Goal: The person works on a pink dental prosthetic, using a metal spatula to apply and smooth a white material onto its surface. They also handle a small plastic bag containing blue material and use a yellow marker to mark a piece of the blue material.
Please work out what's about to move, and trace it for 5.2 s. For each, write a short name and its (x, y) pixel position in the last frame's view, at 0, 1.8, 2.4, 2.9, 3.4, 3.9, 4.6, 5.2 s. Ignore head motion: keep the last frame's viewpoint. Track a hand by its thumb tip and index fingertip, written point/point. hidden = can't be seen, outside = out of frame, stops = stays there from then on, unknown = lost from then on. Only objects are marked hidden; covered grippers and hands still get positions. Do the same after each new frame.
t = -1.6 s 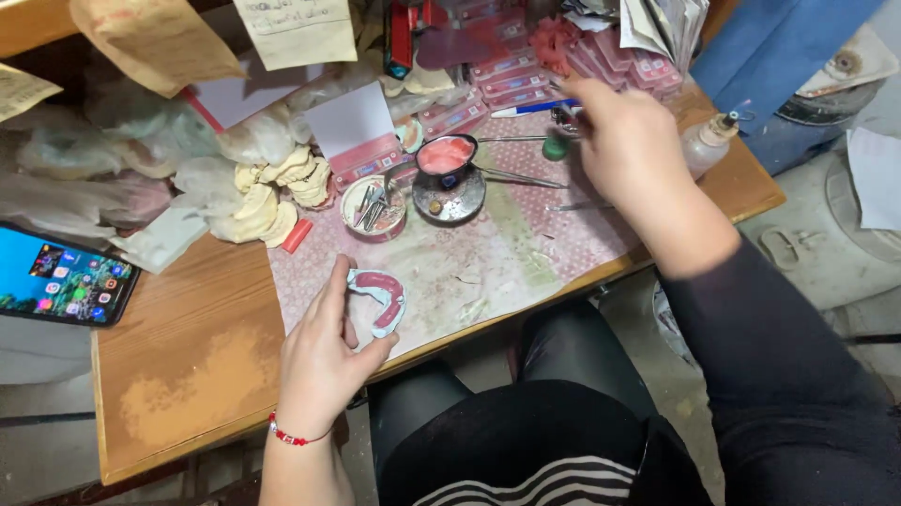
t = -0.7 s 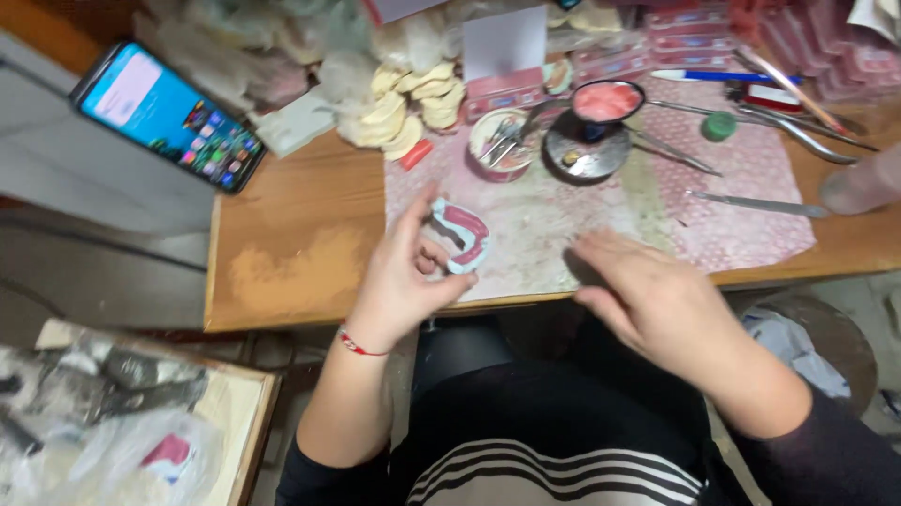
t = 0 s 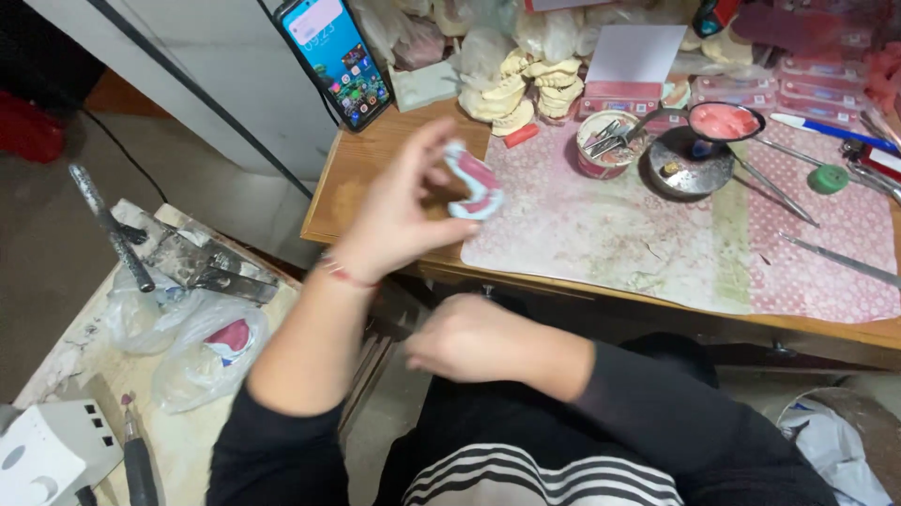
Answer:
horseshoe dental cast with pink wax: (474, 183) (547, 191) stops
clear plastic bag with blue cast pieces: (152, 306) (152, 306) (180, 282) (55, 354) (421, 198) (437, 194) (426, 173) (429, 167)
light blue plaster dental cast: hidden hidden hidden hidden (402, 179) (409, 168) (440, 180) (438, 191)
left hand: (483, 232)/(450, 124) (212, 330)/(208, 336) (147, 304)/(143, 280) (1, 373)/(9, 279) (372, 228)/(381, 174) (377, 224)/(387, 201) (375, 211)/(379, 178) (398, 196)/(391, 192)

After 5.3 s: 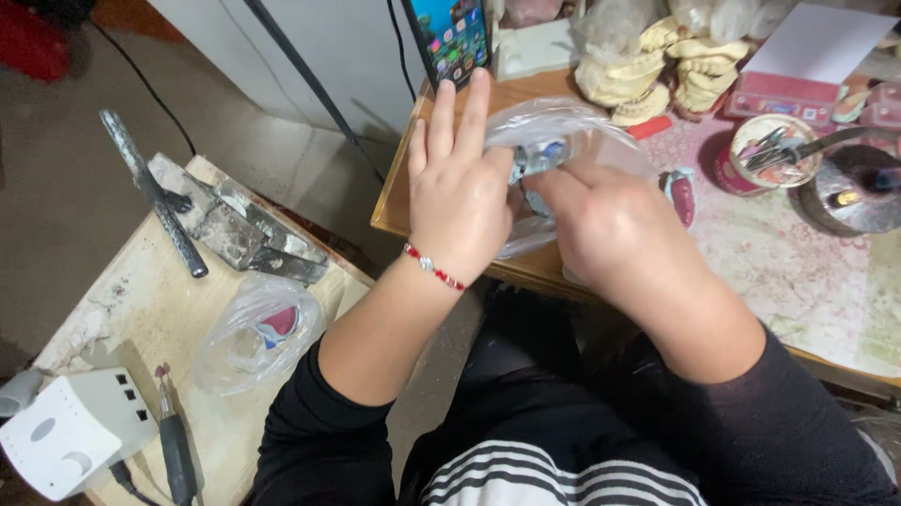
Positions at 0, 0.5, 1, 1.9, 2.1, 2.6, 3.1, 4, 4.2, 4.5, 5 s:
clear plastic bag with blue cast pieces: (553, 169) (545, 198) stops
red glue box: hidden hidden outside (841, 462) (822, 441) outside outside stops
light blue plaster dental cast: (536, 194) (495, 172) stops
left hand: (505, 188)/(500, 170) (549, 254)/(552, 224) (637, 332)/(638, 315) outside outside/(900, 425) outside outside outside outside outside/(856, 399) outside
right hand: (561, 207)/(536, 188) (888, 340)/(893, 314) outside outside/(895, 487) outside outside outside/(890, 368) outside/(883, 483) outside outside outside

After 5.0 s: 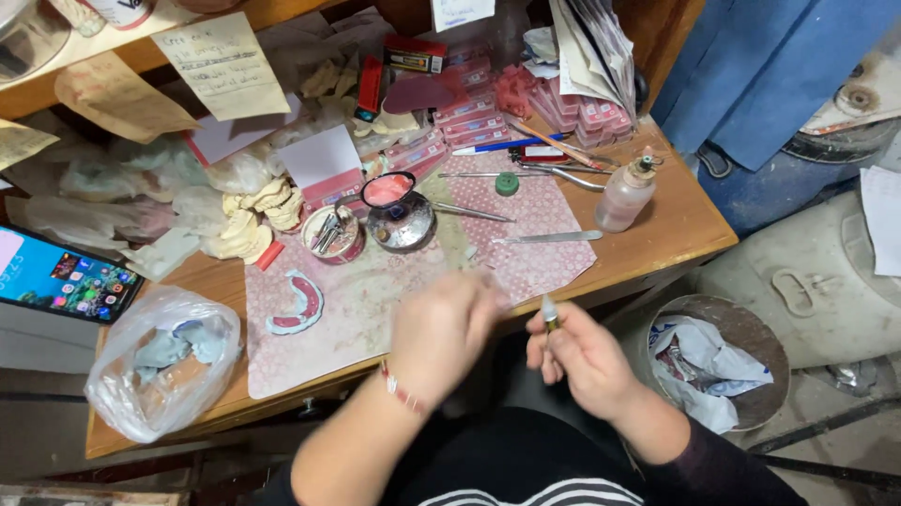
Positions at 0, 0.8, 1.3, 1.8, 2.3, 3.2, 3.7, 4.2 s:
yellow and black glue tube: (552, 325) (407, 382) (391, 400) (398, 355) (403, 348) (418, 335) hidden hidden
small white glue cap: (548, 305) (385, 365) (374, 380) (401, 340) (414, 329) (425, 325) (456, 349) (436, 476)
metal pliers: (566, 171) (517, 162) (478, 155) (524, 313) (528, 348) (471, 333) (481, 350) (546, 329)
left hand: (499, 299)/(483, 290) (402, 377)/(415, 368) (388, 391)/(400, 383) (406, 355)/(421, 352) (420, 342)/(431, 341) (428, 340)/(407, 345) (450, 376)/(439, 400) (425, 488)/(447, 504)
right hand: (551, 333)/(530, 329) (558, 172)/(554, 151) (499, 175)/(491, 171) (530, 357)/(535, 341) (510, 406)/(532, 372) (509, 366)/(470, 352) (519, 356)/(501, 358) (563, 346)/(543, 325)

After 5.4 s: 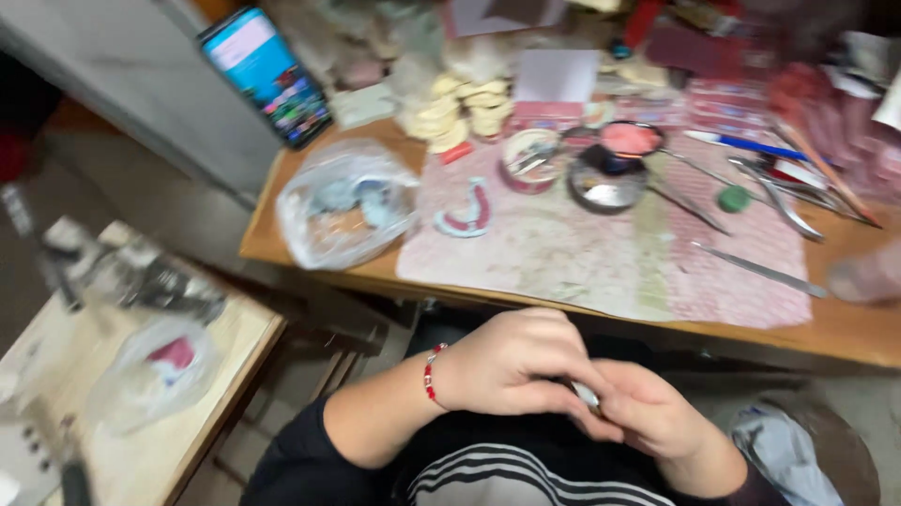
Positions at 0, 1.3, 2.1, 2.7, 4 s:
yellow and black glue tube: hidden hidden (518, 303) (626, 266) (393, 233)
left hand: (585, 412)/(605, 393) (519, 339)/(504, 306) (508, 272)/(483, 304) (504, 254)/(475, 247) (345, 191)/(343, 166)
right hand: (605, 404)/(573, 408) (521, 334)/(507, 348) (521, 309)/(523, 287) (612, 263)/(620, 247) (388, 238)/(384, 248)

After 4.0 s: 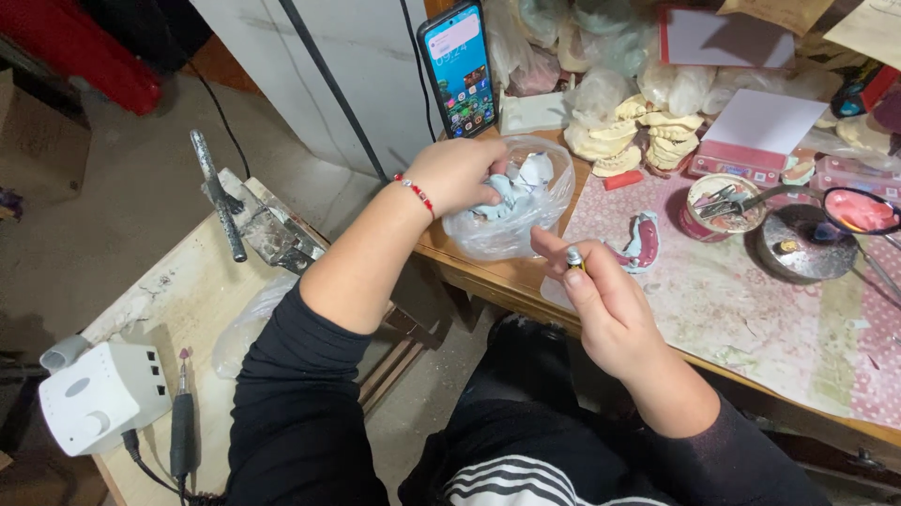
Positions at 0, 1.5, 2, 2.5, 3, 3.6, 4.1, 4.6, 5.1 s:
yellow and black glue tube: (574, 264) (811, 350) (835, 356) (862, 380) (841, 375) (883, 395) outside outside outside
light blue plaster dental cast: (497, 197) (752, 326) (752, 324) (778, 335) stops
tiny light blue plaster fragment: hidden hidden hidden (745, 318) (771, 350) (776, 360) (785, 370) stops
left hand: (496, 200)/(499, 175) (767, 331)/(761, 320) (745, 310)/(729, 301) (737, 313)/(758, 301) (787, 343)/(790, 337) (777, 367)/(776, 350) (780, 376)/(779, 364) (781, 377)/(780, 366) (787, 382)/(786, 371)
right hand: (571, 269)/(556, 276) (763, 327)/(765, 317) (786, 334)/(791, 325) (798, 347)/(826, 324) (766, 348)/(768, 336) (808, 383)/(841, 346) outside/(890, 388) outside (896, 443)/outside

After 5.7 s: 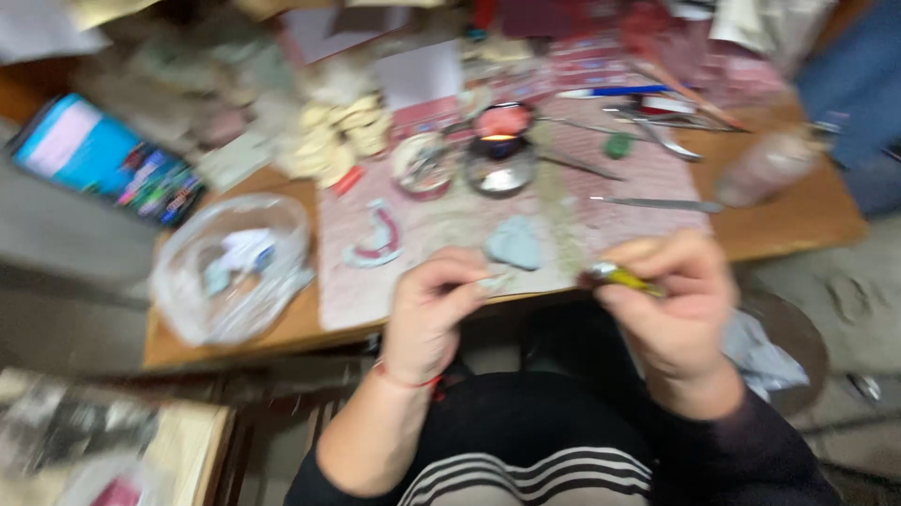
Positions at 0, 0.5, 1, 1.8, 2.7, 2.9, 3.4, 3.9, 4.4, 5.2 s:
yellow and black glue tube: (628, 280) (796, 220) (767, 219) stops
light blue plaster dental cast: (514, 243) (514, 243) (514, 243) (503, 255) (515, 258) (517, 257) (519, 257) (514, 257) (506, 248) (491, 253)
tiny light blue plaster fragment: (487, 284) (484, 286) (469, 269) (464, 264) hidden hidden hidden hidden hidden hidden
left hand: (492, 287)/(486, 280) (486, 292)/(476, 287) (471, 275)/(462, 269) (472, 272)/(462, 268) (481, 258)/(479, 254) (482, 259)/(480, 253) (488, 255)/(485, 247) (492, 254)/(486, 244) (493, 247)/(480, 217) (481, 256)/(481, 243)
right hand: (606, 291)/(640, 275) (767, 226)/(790, 216) (771, 237)/(813, 229) (509, 258)/(519, 247) (499, 266)/(512, 241) (500, 265)/(514, 241) (503, 261)/(517, 238) (503, 259)/(516, 238) (507, 244)/(520, 217) (507, 247)/(508, 228)

